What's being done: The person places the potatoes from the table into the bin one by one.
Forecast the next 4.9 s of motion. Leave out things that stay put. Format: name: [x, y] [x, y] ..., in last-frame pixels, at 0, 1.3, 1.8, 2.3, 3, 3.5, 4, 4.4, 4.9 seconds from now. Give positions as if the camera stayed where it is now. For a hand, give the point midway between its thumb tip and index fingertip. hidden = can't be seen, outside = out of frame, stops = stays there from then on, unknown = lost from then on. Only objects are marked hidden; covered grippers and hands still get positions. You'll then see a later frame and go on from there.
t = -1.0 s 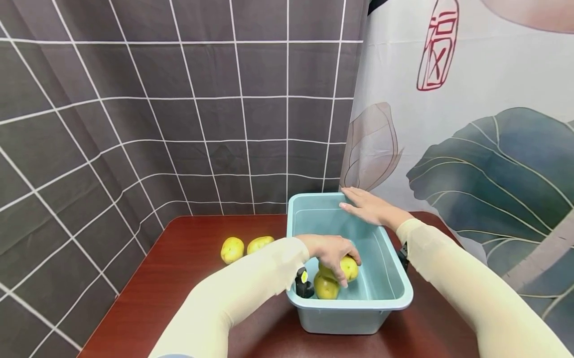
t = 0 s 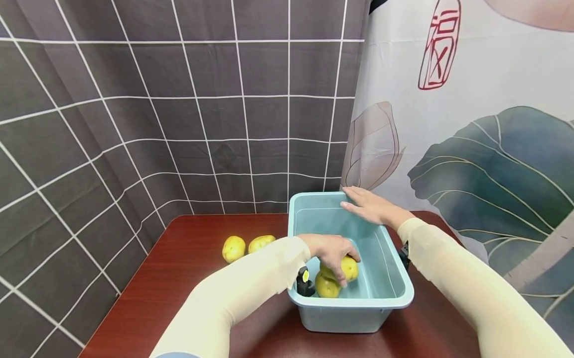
yellow potato with dark spots: [344, 268] [359, 286] stops
left hand: [358, 275] [363, 272] [365, 265] [356, 252] [308, 229] [281, 234] [280, 255] [285, 264] [291, 272]

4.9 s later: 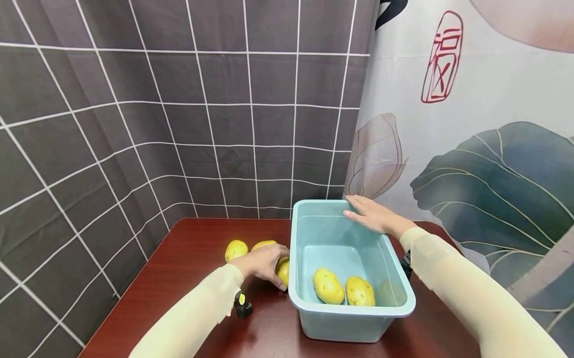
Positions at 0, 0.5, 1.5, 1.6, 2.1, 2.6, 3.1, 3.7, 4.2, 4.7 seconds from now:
yellow potato: [284, 272] [282, 276] [257, 285] [256, 285] [253, 288] [255, 286] [257, 283] [255, 282] [257, 275] [259, 266]
left hand: [293, 276] [288, 277] [263, 286] [260, 287] [253, 289] [262, 289] [266, 287] [266, 286] [267, 279] [269, 269]

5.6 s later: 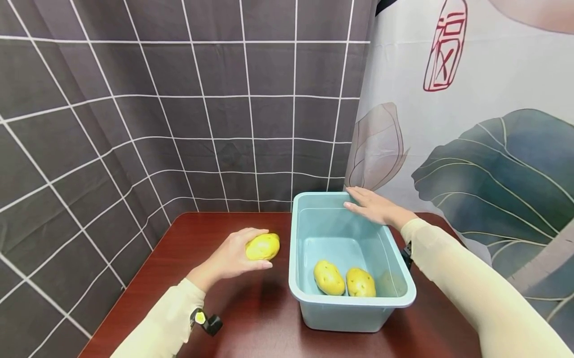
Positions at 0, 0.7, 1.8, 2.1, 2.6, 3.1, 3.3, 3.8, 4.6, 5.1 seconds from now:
yellow potato: [263, 247] [275, 236] [331, 230] [339, 232] [347, 234] [360, 238] [361, 241] [354, 252] [350, 261] [349, 265]
left hand: [274, 249] [288, 239] [340, 234] [348, 236] [356, 238] [368, 242] [368, 246] [362, 258] [356, 267] [356, 270]

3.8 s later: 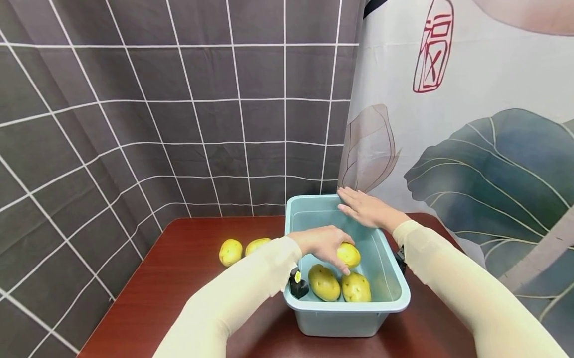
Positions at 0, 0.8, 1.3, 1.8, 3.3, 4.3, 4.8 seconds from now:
yellow potato: [346, 256] [343, 266] [342, 269] [318, 264] stops
left hand: [356, 261] [350, 270] [351, 273] [353, 269] [355, 252] [311, 223] [280, 217]

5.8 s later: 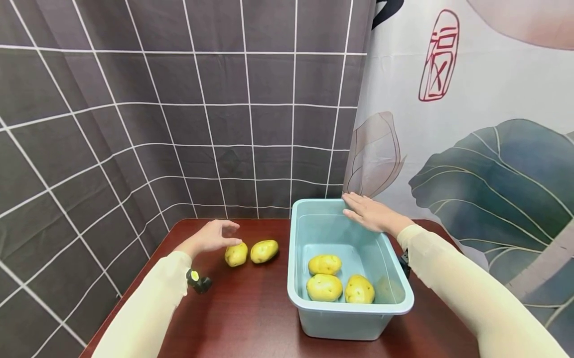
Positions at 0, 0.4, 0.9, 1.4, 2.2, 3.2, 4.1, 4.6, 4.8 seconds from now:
yellow potato: [236, 254] [236, 254] [236, 253] [236, 252] [236, 251] [233, 248] [244, 235] [258, 232] [265, 231]
left hand: [242, 236] [239, 244] [237, 250] [240, 249] [243, 250] [239, 247] [251, 235] [265, 231] [272, 231]

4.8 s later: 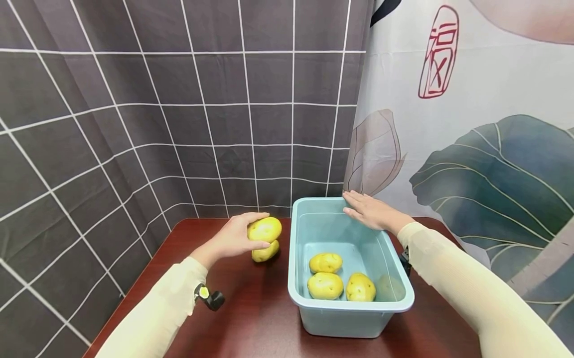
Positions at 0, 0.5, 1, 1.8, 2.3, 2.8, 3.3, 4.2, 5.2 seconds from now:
yellow potato: [265, 230] [283, 228] [304, 226] [334, 232] [347, 243] [356, 254] [349, 263] stops
left hand: [272, 230] [292, 228] [313, 228] [343, 233] [356, 245] [365, 255] [358, 265] [356, 266] [356, 259]

